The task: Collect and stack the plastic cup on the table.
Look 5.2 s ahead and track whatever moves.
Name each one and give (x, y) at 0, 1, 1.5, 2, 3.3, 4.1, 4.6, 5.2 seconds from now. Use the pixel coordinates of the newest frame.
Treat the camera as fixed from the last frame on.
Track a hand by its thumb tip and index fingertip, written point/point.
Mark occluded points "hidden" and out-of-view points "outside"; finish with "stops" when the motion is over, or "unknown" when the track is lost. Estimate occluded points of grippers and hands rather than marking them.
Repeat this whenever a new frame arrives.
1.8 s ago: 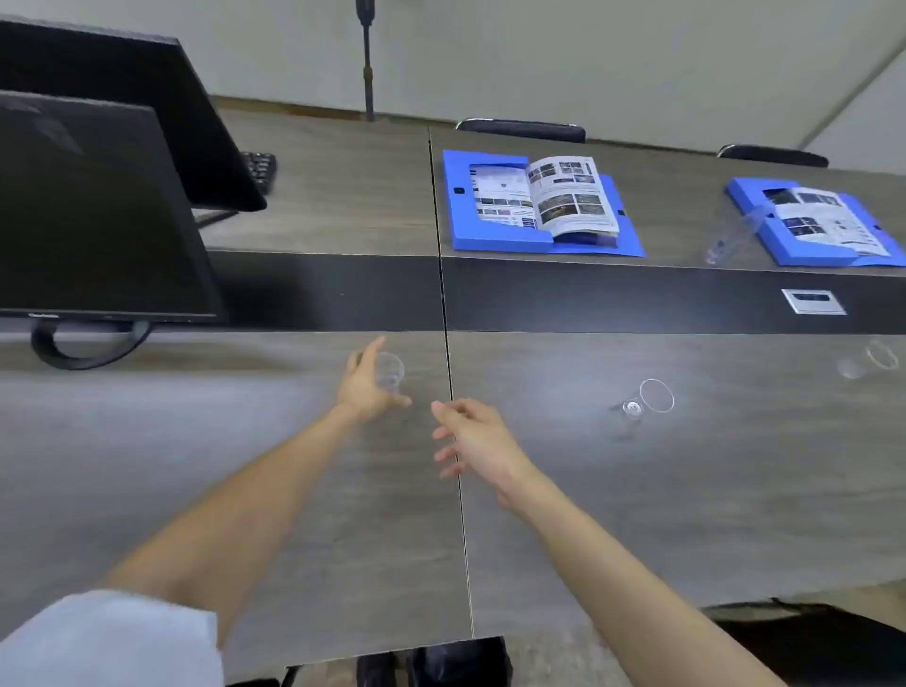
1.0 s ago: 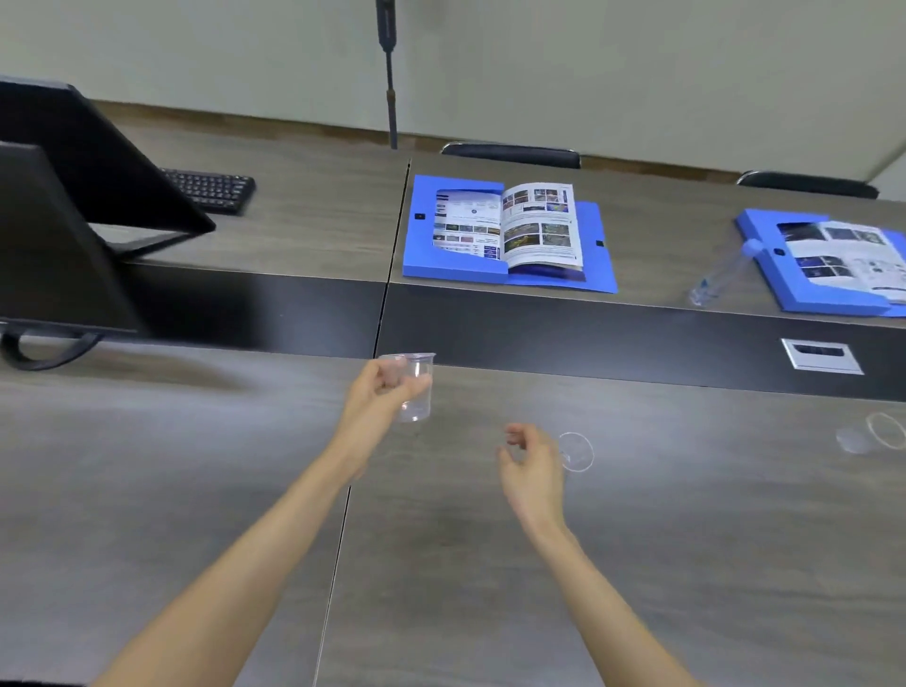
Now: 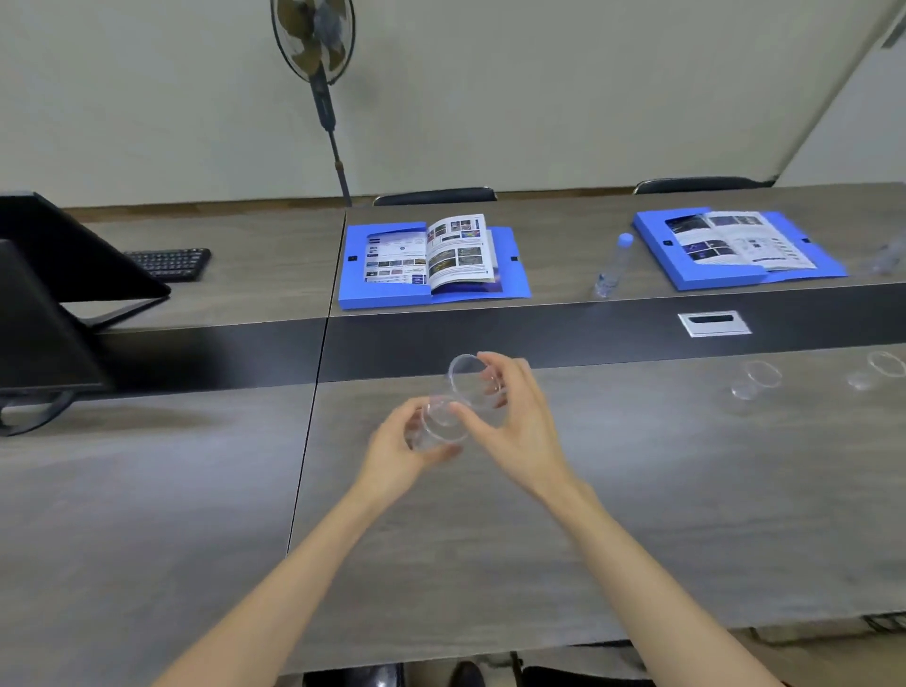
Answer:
clear plastic cup: (436, 425) (896, 524) outside (855, 390) outside outside outside outside
clear plastic cup: (474, 384) (859, 484) (891, 409) (825, 381) hidden hidden hidden hidden
clear plastic cup: (756, 380) (756, 380) (756, 380) (756, 380) (828, 367) (849, 395) (884, 401) hidden
clear plastic cup: (878, 370) (878, 370) (878, 370) (878, 370) (878, 370) (878, 370) outside outside
left hand: (464, 450)/(447, 408) outside/(881, 480) outside (888, 403)/(839, 375) outside outside outside outside
right hand: (454, 406)/(477, 358) outside outside (836, 406)/(828, 370) outside outside/(883, 350) outside outside

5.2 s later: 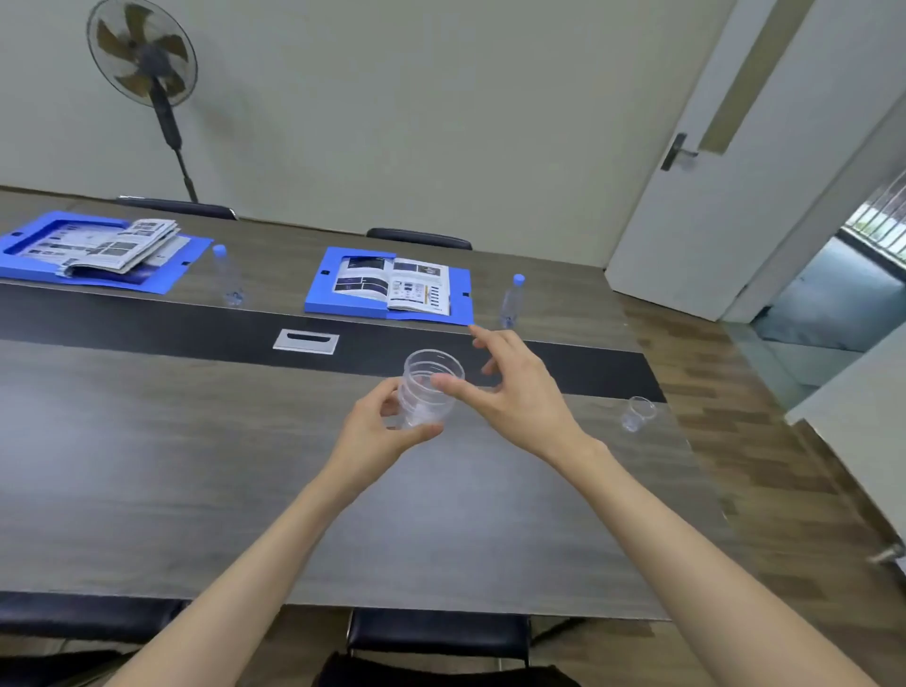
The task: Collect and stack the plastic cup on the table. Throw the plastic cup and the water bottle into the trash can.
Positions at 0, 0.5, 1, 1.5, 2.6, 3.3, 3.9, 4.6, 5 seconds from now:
clear plastic cup: (423, 401) (585, 383) (620, 386) (598, 372) (525, 324) (500, 351) (357, 570) outside outside
clear plastic cup: (430, 380) (585, 371) (617, 377) hidden hidden hidden hidden hidden hidden
clear plastic cup: (637, 414) (637, 414) (637, 412) (620, 326) (516, 320) (491, 347) hidden hidden hidden
water bottle with blue cap: (511, 303) (511, 303) (511, 303) (511, 303) (511, 303) (489, 325) (413, 543) (145, 619) (96, 478)
left hand: (440, 429)/(429, 391) (603, 403)/(583, 375) (634, 404)/(621, 379) (613, 389)/(600, 367) (542, 335)/(522, 321) (518, 362)/(498, 350) (412, 568)/(353, 541) outside outside
right hand: (437, 376)/(463, 328) (639, 412)/(653, 389) (637, 416)/(649, 404) (632, 326)/(626, 310) (526, 281)/(526, 270) (502, 304)/(503, 304) (393, 499)/(384, 488) (18, 572)/(21, 593) outside

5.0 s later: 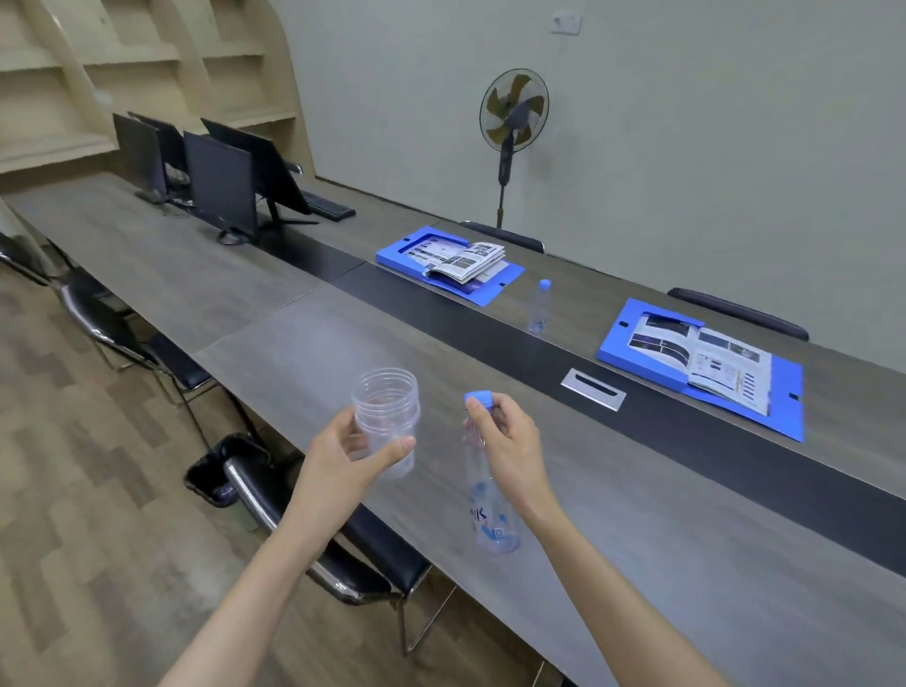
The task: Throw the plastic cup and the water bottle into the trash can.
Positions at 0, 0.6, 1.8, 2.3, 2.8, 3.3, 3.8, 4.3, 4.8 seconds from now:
clear plastic cup: (388, 422) (424, 297) (440, 271) (171, 314) outside (1, 378) (132, 413) (162, 427) (189, 436)
water bottle with blue cap: (488, 477) (516, 368) (506, 315) (314, 348) (75, 402) (148, 420) (207, 454) (214, 455) (207, 448)
water bottle with blue cap: (539, 307) (539, 307) (482, 302) (286, 340) (44, 425) (140, 421) (206, 452) (220, 467) (223, 452)
left hand: (417, 442)/(396, 407) (436, 314)/(429, 295) (453, 275)/(443, 272) (193, 321)/(178, 304) outside (13, 386)/outside (139, 423)/(133, 405) (169, 436)/(162, 420) (191, 440)/(182, 438)
right hand: (470, 401)/(463, 412) (501, 329)/(502, 320) (492, 272)/(498, 269) (274, 297)/(281, 296) outside/(6, 369) (107, 390)/(121, 387) (192, 422)/(207, 422) (213, 430)/(233, 432) (225, 417)/(227, 427)

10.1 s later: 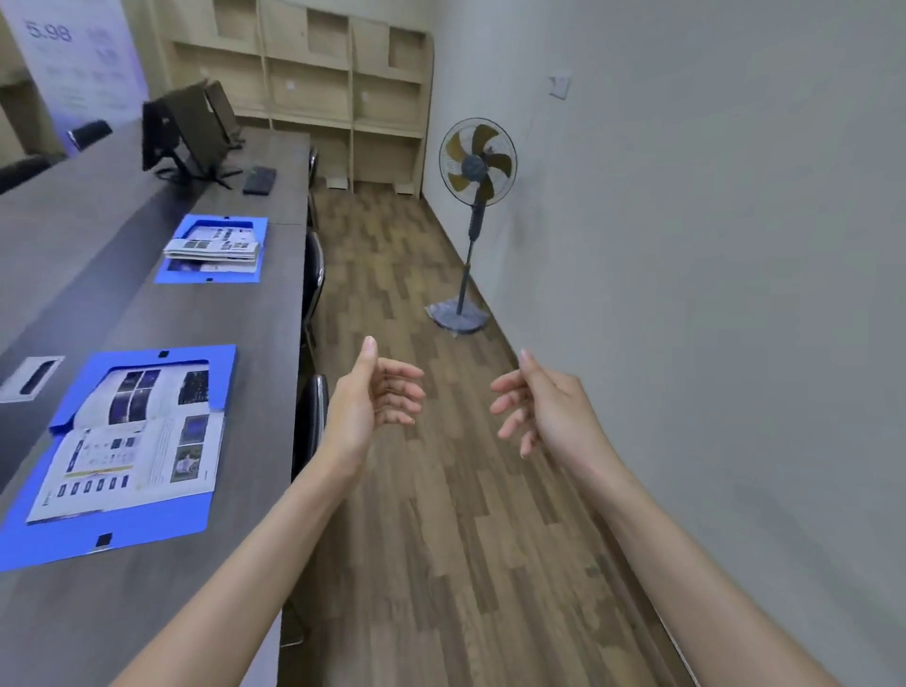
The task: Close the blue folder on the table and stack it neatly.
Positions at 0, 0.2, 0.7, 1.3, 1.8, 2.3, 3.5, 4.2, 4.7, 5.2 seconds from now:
blue box folder: (125, 446) (125, 446) (125, 446) (125, 446) (125, 446) (128, 429) (149, 420) (159, 436) (160, 372) (234, 295)
illustrated booklet: (134, 436) (134, 436) (134, 436) (134, 436) (134, 436) (104, 396) hidden hidden hidden hidden
left hand: (372, 339)/(420, 379) (382, 292)/(421, 322) (231, 298)/(272, 316) (153, 468)/(156, 494) (124, 484)/(130, 526) (47, 435)/(69, 433) (122, 384)/(85, 414) (144, 425)/(88, 449) (135, 357)/(103, 383) (223, 278)/(204, 289)
right hand: (522, 350)/(494, 392) (493, 292)/(475, 326) (320, 261)/(318, 291) (179, 391)/(168, 394) (164, 433)/(127, 425) (135, 375)/(146, 360) (132, 362)/(151, 375) (170, 387)/(163, 376) (157, 323)/(160, 331) (239, 255)/(244, 268)

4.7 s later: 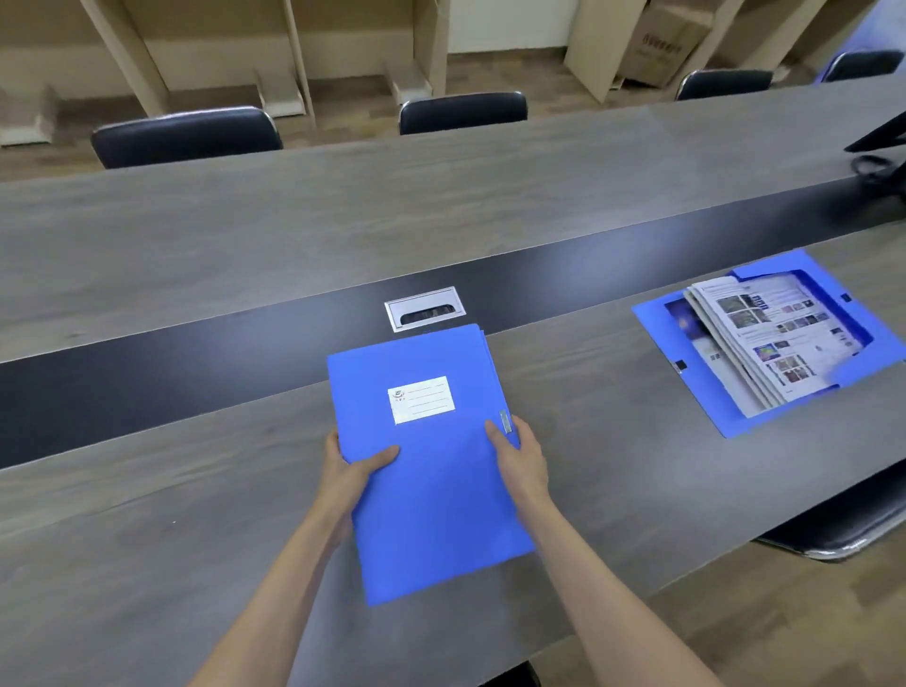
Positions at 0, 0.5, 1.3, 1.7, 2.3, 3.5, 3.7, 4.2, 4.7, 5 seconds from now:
blue box folder: (429, 460) (641, 466) (625, 385) stops
blue box folder: (767, 339) (767, 339) (767, 339) (767, 339) (815, 316) (759, 355) (757, 357) (749, 356) (643, 368) (612, 380)
left hand: (399, 447)/(362, 427) (643, 459)/(604, 435) (615, 376)/(574, 374) (750, 360)/(712, 355) (775, 328)/(798, 340) (787, 311)/(737, 302) (830, 353)/(757, 324) (789, 329)/(739, 320) (630, 357)/(587, 361) (624, 361)/(565, 370)
right hand: (486, 423)/(493, 420) (734, 441)/(719, 445) (705, 367)/(692, 386) (797, 308)/(798, 302) (800, 317)/(777, 330) (830, 329)/(848, 333) (823, 334)/(828, 341) (815, 323)/(827, 327) (702, 332)/(686, 329) (673, 355)/(661, 363)

